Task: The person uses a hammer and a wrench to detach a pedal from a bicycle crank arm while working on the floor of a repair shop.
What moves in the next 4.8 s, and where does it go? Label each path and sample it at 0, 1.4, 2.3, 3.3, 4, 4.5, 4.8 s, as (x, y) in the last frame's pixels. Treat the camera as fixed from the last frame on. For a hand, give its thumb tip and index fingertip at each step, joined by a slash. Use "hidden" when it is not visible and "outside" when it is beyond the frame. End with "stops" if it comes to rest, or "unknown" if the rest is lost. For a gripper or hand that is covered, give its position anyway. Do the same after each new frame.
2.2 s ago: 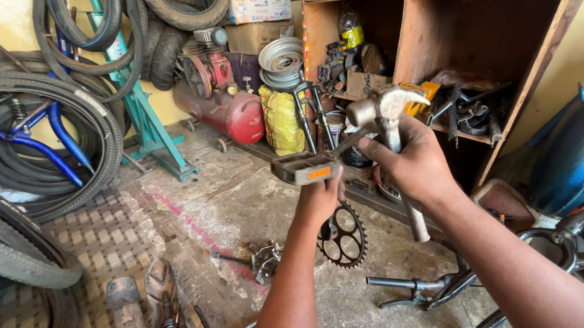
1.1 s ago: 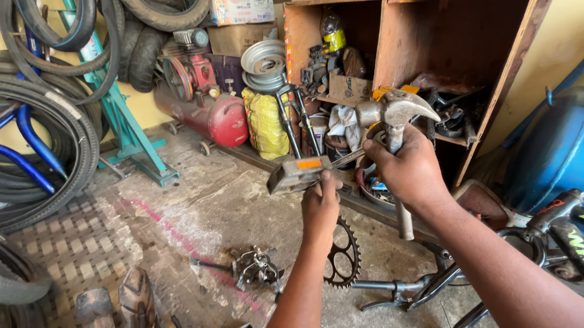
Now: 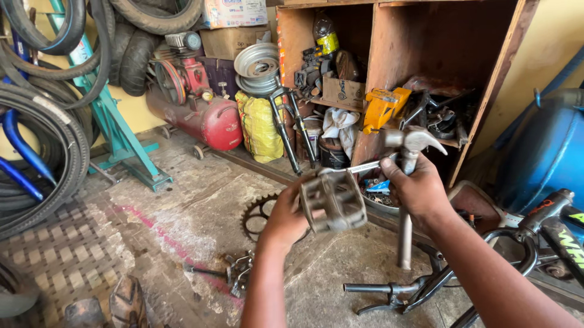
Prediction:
steel claw hammer: (408, 169) (431, 134) (477, 118) (485, 97) (417, 126) (456, 98) (391, 185)
silver open-ended wrench: (365, 167) (347, 186) (339, 182) (337, 174) (334, 176) (335, 184) (334, 181)
bicycle crank with chainring and pedal: (315, 202) (329, 240) (330, 233) (328, 230) (327, 233) stops
left hand: (326, 207)/(318, 182) (334, 205)/(331, 218) (327, 202)/(325, 207) (325, 198)/(324, 197) (321, 201)/(320, 204) (320, 206)/(319, 208) (319, 202)/(318, 204)
right hand: (383, 161)/(387, 164) (427, 149)/(426, 118) (451, 149)/(445, 150) (443, 130)/(437, 116) (413, 141)/(411, 112) (452, 110)/(462, 79) (389, 197)/(385, 179)

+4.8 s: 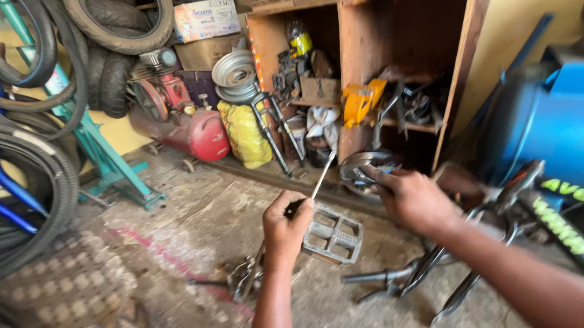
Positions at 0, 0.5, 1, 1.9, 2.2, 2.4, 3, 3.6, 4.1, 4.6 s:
steel claw hammer: (376, 178) (377, 153) (362, 193) (380, 126) (344, 150) (346, 141) (327, 163) (292, 212) (276, 218) (293, 182)
silver open-ended wrench: (321, 179) (328, 185) (315, 171) (318, 176) (308, 178) (306, 142) (287, 171) (207, 208) (221, 202) (245, 188)
bicycle crank with chainring and pedal: (318, 231) (322, 235) (318, 220) (309, 230) (305, 245) (284, 233) (252, 224) (206, 209) (205, 201) (246, 217)
left hand: (310, 201)/(309, 203) (316, 206)/(315, 209) (305, 194)/(302, 203) (300, 198)/(297, 204) (297, 198)/(298, 205) (249, 195)/(263, 204) (229, 206)/(237, 204) (167, 193)/(169, 191) (177, 177)/(187, 170) (238, 196)/(199, 174)
right hand: (375, 189)/(369, 172) (377, 167)/(373, 144) (374, 210)/(378, 204) (353, 127)/(360, 139) (319, 154)/(319, 160) (332, 116)/(334, 120) (306, 143)/(308, 140) (246, 233)/(243, 229) (245, 229)/(243, 223) (269, 191)/(266, 184)

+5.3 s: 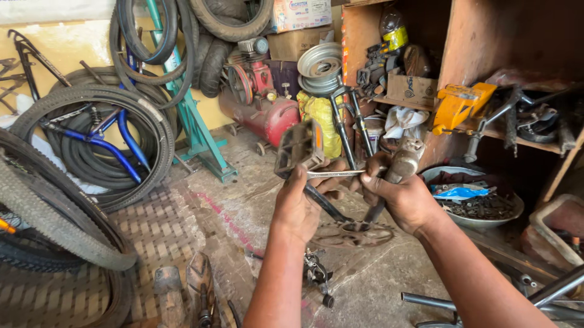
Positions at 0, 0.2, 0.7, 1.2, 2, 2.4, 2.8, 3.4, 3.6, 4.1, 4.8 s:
steel claw hammer: (396, 175) (390, 173) (449, 177) (432, 177) (383, 172) (390, 157) (471, 109) (375, 165) (410, 155) (390, 147) (392, 150)
silver open-ended wrench: (336, 173) (337, 172) (321, 170) (304, 174) (291, 161) (276, 160) (254, 159) (259, 152) (243, 160) (230, 152) (295, 165)
bicycle crank with chainring and pedal: (319, 197) (317, 202) (284, 179) (269, 177) (242, 164) (239, 167) (214, 164) (213, 158) (199, 164) (187, 165) (270, 172)
left hand: (296, 162)/(323, 155) (305, 175)/(326, 170) (273, 164)/(295, 174) (253, 159)/(270, 172) (244, 152)/(255, 166) (222, 141)/(241, 161) (206, 139)/(222, 154) (204, 129)/(219, 150) (202, 132)/(212, 155) (178, 133)/(192, 158) (258, 125)/(274, 155)
right hand: (363, 177)/(369, 177) (359, 173)/(358, 163) (424, 142)/(426, 143) (415, 151)/(414, 161) (370, 188)/(368, 185) (377, 186)/(380, 157) (421, 144)/(425, 134) (383, 178)/(390, 165) (405, 173)/(403, 166) (384, 169)/(383, 170) (371, 163)/(371, 163)

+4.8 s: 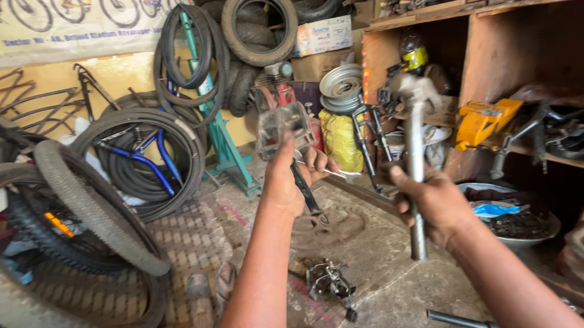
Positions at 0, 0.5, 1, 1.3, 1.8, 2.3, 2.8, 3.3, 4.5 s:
steel claw hammer: (415, 159) (434, 150) (539, 110) (497, 99) (424, 261) (413, 236) (410, 173) (478, 223) (390, 220)
silver open-ended wrench: (324, 169) (356, 167) (422, 123) (401, 144) (433, 303) (382, 306) stops
bicycle crank with chainring and pedal: (299, 178) (306, 176) (319, 160) (318, 155) (329, 162) (314, 176) (311, 178) (305, 174) (308, 183)
left hand: (290, 136)/(304, 162) (268, 127)/(319, 130) (306, 139)/(343, 171) (331, 144)/(346, 171) (359, 165)/(348, 160) (338, 173)/(332, 165) (326, 185)/(321, 175) (324, 177)/(322, 170) (319, 192)/(321, 181)
right hand: (394, 171)/(395, 172) (398, 174)/(398, 178) (482, 117)/(489, 117) (450, 138)/(456, 140) (438, 277)/(440, 274) (417, 252)/(432, 256) (416, 198)/(411, 198) (414, 223)/(411, 218) (384, 232)/(387, 220)

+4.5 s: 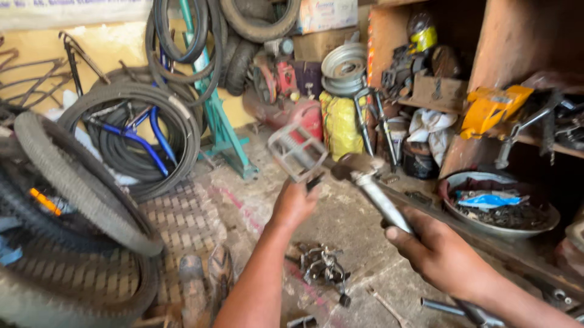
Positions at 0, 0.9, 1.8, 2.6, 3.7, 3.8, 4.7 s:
steel claw hammer: (392, 214) (380, 179) (397, 176) (428, 137) (488, 198) (375, 192) (523, 190)
bicycle crank with chainring and pedal: (307, 173) (283, 169) (292, 167) (365, 169) (308, 166) (307, 162) (320, 168)
left hand: (317, 182)/(319, 171) (299, 172)/(297, 163) (306, 176)/(304, 169) (373, 194)/(361, 192) (313, 175)/(310, 158) (312, 175)/(310, 162) (326, 176)/(326, 158)
right hand: (387, 227)/(390, 214) (384, 194)/(380, 218) (394, 187)/(392, 212) (389, 141)/(390, 149) (411, 191)/(402, 197) (380, 215)/(377, 220) (444, 192)/(435, 205)

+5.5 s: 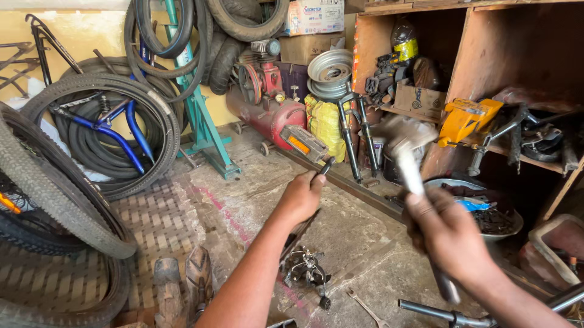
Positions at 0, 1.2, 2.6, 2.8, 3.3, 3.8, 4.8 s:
steel claw hammer: (415, 187) (401, 193) (431, 149) (412, 158) (427, 162) (449, 163) (381, 152)
bicycle crank with chainring and pedal: (321, 166) (335, 163) (332, 177) (331, 166) (336, 164) (349, 157) (341, 154)
left hand: (324, 177)/(321, 181) (336, 173)/(331, 175) (340, 175)/(334, 164) (341, 175)/(328, 160) (326, 206)/(316, 175) (296, 148)/(324, 154) (335, 168)/(333, 174)
right hand: (411, 201)/(404, 208) (398, 203)/(404, 198) (408, 139)/(409, 148) (391, 141)/(395, 149) (405, 143)/(408, 142) (443, 128)/(418, 123) (380, 163)/(387, 173)

